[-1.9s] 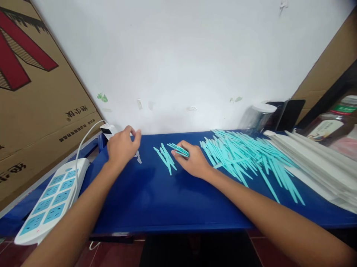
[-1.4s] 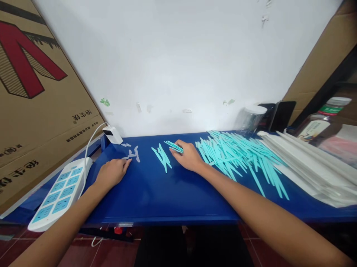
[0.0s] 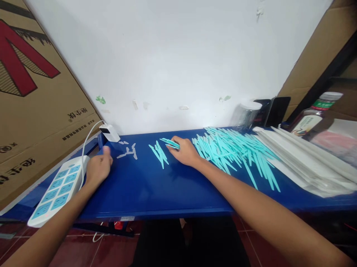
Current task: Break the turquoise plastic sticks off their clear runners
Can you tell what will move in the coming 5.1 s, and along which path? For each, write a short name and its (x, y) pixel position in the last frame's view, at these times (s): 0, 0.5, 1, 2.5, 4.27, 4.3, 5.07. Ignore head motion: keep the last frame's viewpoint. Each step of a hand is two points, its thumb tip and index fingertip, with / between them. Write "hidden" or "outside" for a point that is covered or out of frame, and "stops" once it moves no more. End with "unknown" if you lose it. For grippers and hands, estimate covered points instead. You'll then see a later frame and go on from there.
white power cable: (84, 150) (98, 143) (84, 145) stops
left hand: (105, 148)/(108, 164) (94, 147)/(107, 146) (110, 143)/(109, 144) (122, 134)/(119, 141) unknown

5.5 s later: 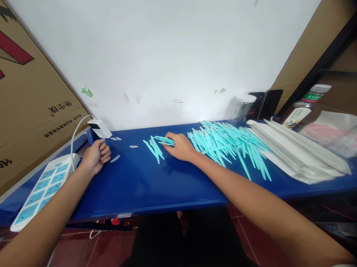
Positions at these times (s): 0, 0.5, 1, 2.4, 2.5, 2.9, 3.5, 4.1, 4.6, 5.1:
bunch of turquoise plastic sticks: (166, 141) (166, 141) (166, 141) (174, 132) (175, 132) (175, 132) (173, 133) (176, 131) (181, 132) (178, 135)
small clear plastic cap: (133, 147) (133, 147) (133, 147) (159, 132) (159, 131) (159, 130) (164, 135) (160, 133) hidden hidden
left hand: (108, 141)/(103, 147) (125, 152)/(117, 156) (122, 130)/(116, 142) (161, 128)/(158, 134) (162, 128)/(160, 134) (161, 128)/(160, 133) (166, 131)/(163, 137) (160, 133)/(161, 134) (161, 131)/(159, 135) (160, 135)/(158, 135)
right hand: (165, 144)/(168, 145) (164, 144)/(168, 145) (164, 144)/(167, 145) (168, 133)/(171, 140) (169, 133)/(171, 140) (172, 135)/(171, 140) (167, 136)/(172, 145) (168, 134)/(172, 135) (172, 132)/(177, 135) (168, 140)/(173, 142)

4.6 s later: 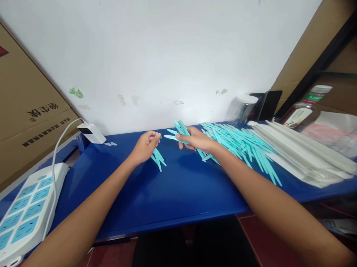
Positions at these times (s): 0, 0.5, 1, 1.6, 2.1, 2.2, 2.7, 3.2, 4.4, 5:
small clear plastic cap: hidden hidden hidden (163, 131) (173, 169) (173, 169) (190, 186) (189, 168) (162, 137) (166, 139)
left hand: (162, 135)/(160, 140) (161, 140)/(159, 140) (160, 141)/(160, 141) (153, 132)/(153, 128) (162, 133)/(160, 143) (159, 132)/(157, 141) (193, 191)/(191, 178) (192, 169)/(189, 172) (162, 131)/(162, 134) (163, 131)/(163, 139)
right hand: (174, 136)/(180, 139) (171, 146)/(176, 146) (171, 146)/(177, 149) (173, 142)/(182, 147) (171, 145)/(177, 149) (172, 144)/(179, 147) (178, 133)/(185, 138) (177, 137)/(185, 140) (173, 144)/(183, 152) (173, 145)/(180, 151)

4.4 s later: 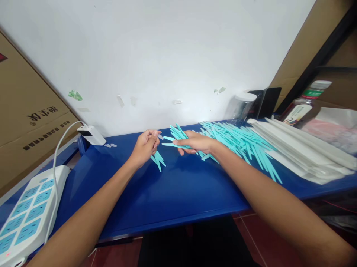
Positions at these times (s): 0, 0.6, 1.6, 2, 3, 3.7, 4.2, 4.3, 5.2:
bunch of turquoise plastic sticks: (181, 137) (180, 138) (178, 138) (178, 137) (180, 133) (178, 138) (179, 138) (179, 138) (185, 131)
left hand: (161, 131)/(161, 134) (162, 131)/(162, 139) (157, 135)/(159, 137) (160, 144)/(165, 137) (162, 132)/(164, 139) (155, 128)/(153, 135) (157, 129)/(155, 134) (156, 128)/(155, 132) (159, 132)/(157, 129)
right hand: (172, 144)/(182, 152) (171, 145)/(179, 150) (169, 142)/(179, 151) (165, 144)/(174, 149) (167, 140)/(174, 148) (171, 132)/(178, 142) (170, 135)/(178, 142) (171, 133)/(178, 143) (173, 131)/(179, 135)

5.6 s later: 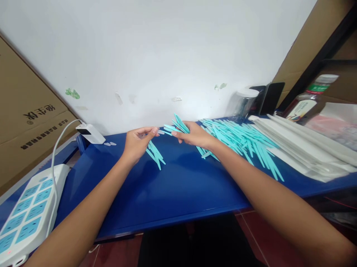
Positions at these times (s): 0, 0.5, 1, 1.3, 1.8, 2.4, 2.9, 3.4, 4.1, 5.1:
bunch of turquoise plastic sticks: (182, 128) (181, 129) (181, 129) (181, 129) (178, 132) (178, 136) (183, 133) (180, 133) (179, 134) (179, 142)
left hand: (159, 129)/(158, 129) (159, 130)/(159, 132) (158, 130)/(158, 130) (160, 131)/(159, 131) (165, 135)/(163, 137) (153, 141)/(153, 135) (157, 134)/(160, 134) (163, 133)/(164, 142) (163, 136)/(162, 146) (167, 141)/(161, 151)
right hand: (171, 133)/(177, 133) (172, 135)/(179, 134) (173, 135)/(181, 134) (172, 135)/(180, 134) (170, 138)/(175, 137) (176, 135)/(183, 138) (179, 132)/(184, 135) (171, 136)/(179, 136) (169, 138)/(174, 140) (171, 152)/(182, 150)

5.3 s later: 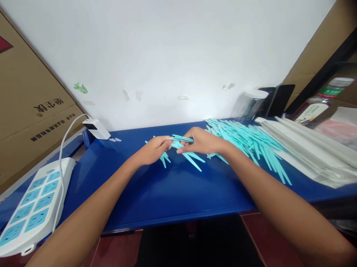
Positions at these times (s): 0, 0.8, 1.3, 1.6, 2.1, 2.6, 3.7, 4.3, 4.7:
bunch of turquoise plastic sticks: (184, 142) (195, 128) (187, 130) (188, 130) (189, 135) (190, 135) (184, 134) (184, 132) (207, 125)
left hand: (175, 139)/(171, 149) (171, 134)/(173, 136) (173, 137)/(176, 135) (173, 137)/(174, 134) (174, 135)/(172, 133) (176, 136)/(175, 130) (169, 127)/(168, 140) (166, 127)/(165, 139) (164, 126)/(162, 139)
right hand: (178, 153)/(195, 148) (190, 130)/(198, 135) (181, 135)/(187, 142) (182, 136)/(186, 141) (184, 144)/(190, 148) (185, 144)/(189, 147) (179, 141)/(185, 147) (179, 136)/(185, 142) (205, 128)/(210, 130)

